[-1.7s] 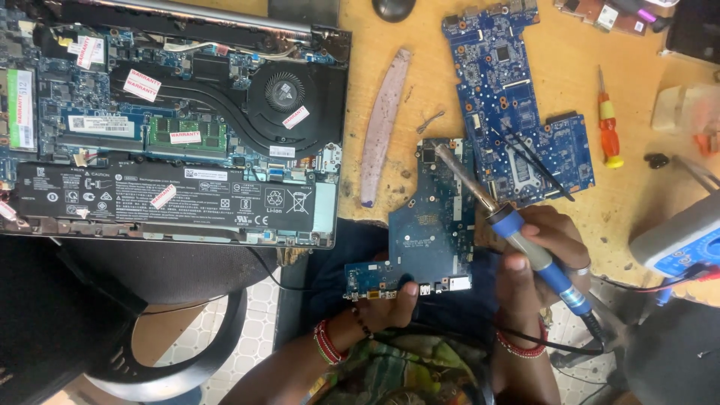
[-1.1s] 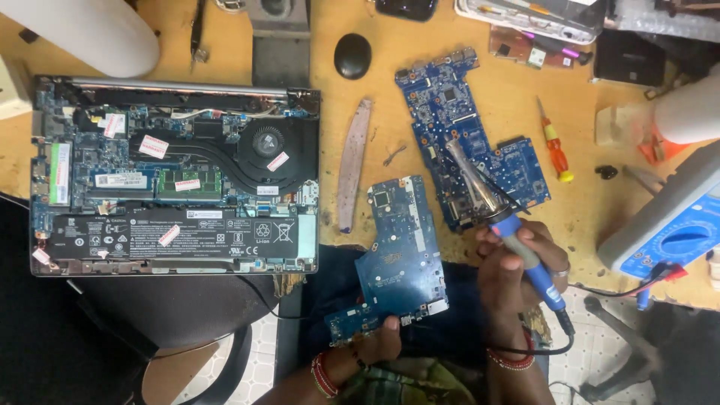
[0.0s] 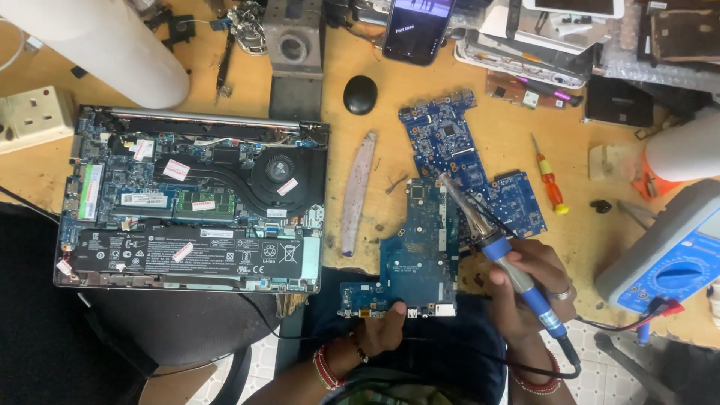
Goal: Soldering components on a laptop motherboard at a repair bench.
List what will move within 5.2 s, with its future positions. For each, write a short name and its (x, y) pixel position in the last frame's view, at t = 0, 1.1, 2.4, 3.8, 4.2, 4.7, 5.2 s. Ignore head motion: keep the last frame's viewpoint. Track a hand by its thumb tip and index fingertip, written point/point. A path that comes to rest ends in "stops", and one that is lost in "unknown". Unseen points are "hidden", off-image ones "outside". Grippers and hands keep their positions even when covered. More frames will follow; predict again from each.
blue-handled soldering iron: (509, 266) (489, 266) (506, 262) (488, 254) stops
left hand: (405, 305)/(397, 271) (409, 316)/(406, 310) (411, 318)/(404, 298) (412, 319)/(408, 306) (410, 321)/(408, 312) (409, 312)/(409, 306) (412, 318)/(407, 313)
right hand: (493, 270)/(512, 259) (481, 275)/(497, 268) (498, 268)/(518, 261) (490, 269)/(502, 258) stops

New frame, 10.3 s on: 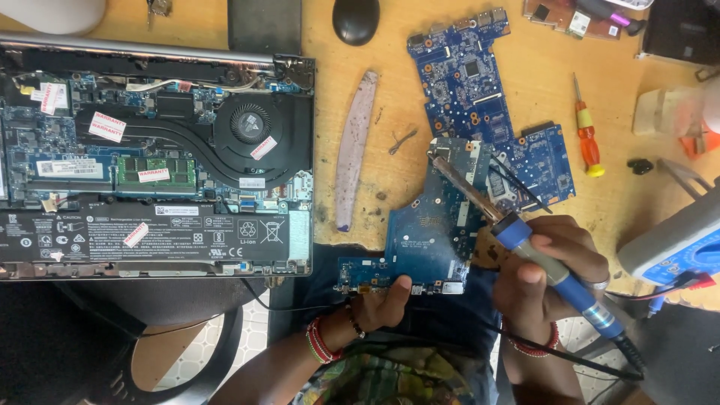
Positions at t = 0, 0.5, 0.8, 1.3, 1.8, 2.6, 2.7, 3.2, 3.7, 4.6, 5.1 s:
blue-handled soldering iron: (524, 246) (526, 246) (524, 248) (523, 250) (556, 284) (537, 280) (532, 276) (525, 273) (528, 273) stops
left hand: (408, 283)/(408, 283) (405, 282)/(402, 284) (406, 290)/(401, 282) (405, 292)/(402, 287) (401, 271)/(393, 233) (408, 273)/(400, 233) (408, 273)/(401, 234) (406, 275)/(390, 283) (410, 278)/(408, 256) (410, 276)/(406, 238) (409, 275)/(410, 247)
right hand: (529, 267)/(543, 249) (531, 267)/(545, 251) (529, 269)/(543, 251) (531, 273)/(546, 253) (568, 313)/(578, 288) (547, 304)/(546, 281) (542, 302)/(539, 278) (539, 299)/(539, 277) (538, 299)/(546, 278) (537, 296)/(541, 273) (544, 297)/(550, 273)

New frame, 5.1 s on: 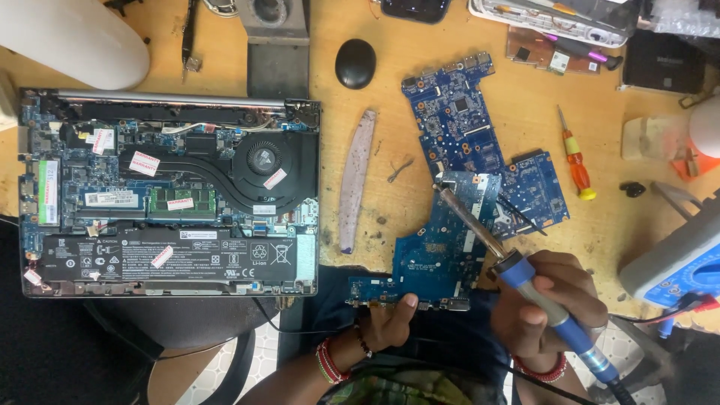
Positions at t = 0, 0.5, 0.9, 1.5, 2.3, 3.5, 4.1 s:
left hand: (415, 295)/(416, 268) (415, 295)/(421, 275) (416, 299)/(399, 317) (416, 301)/(417, 285) (414, 303)/(413, 288) (416, 299)/(419, 275) (415, 298)/(419, 285)

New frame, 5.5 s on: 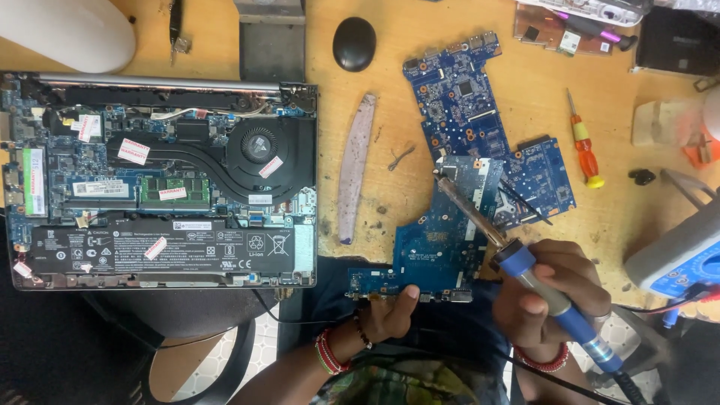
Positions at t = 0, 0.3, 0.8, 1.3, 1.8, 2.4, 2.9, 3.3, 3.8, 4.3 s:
left hand: (414, 295)/(406, 297) (415, 298)/(414, 294) (416, 290)/(405, 297) (416, 292)/(417, 281) (417, 292)/(420, 274) (417, 300)/(418, 276) (418, 293)/(414, 273) (417, 301)/(413, 303) (413, 295)/(415, 292) (416, 294)/(413, 279)

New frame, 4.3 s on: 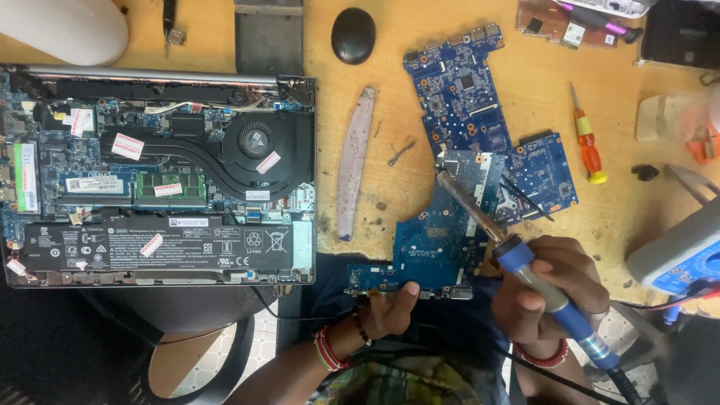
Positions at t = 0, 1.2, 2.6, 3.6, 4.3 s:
left hand: (416, 291)/(413, 276) (412, 295)/(414, 290) (410, 295)/(413, 291) (412, 296)/(411, 292) (418, 294)/(393, 305)

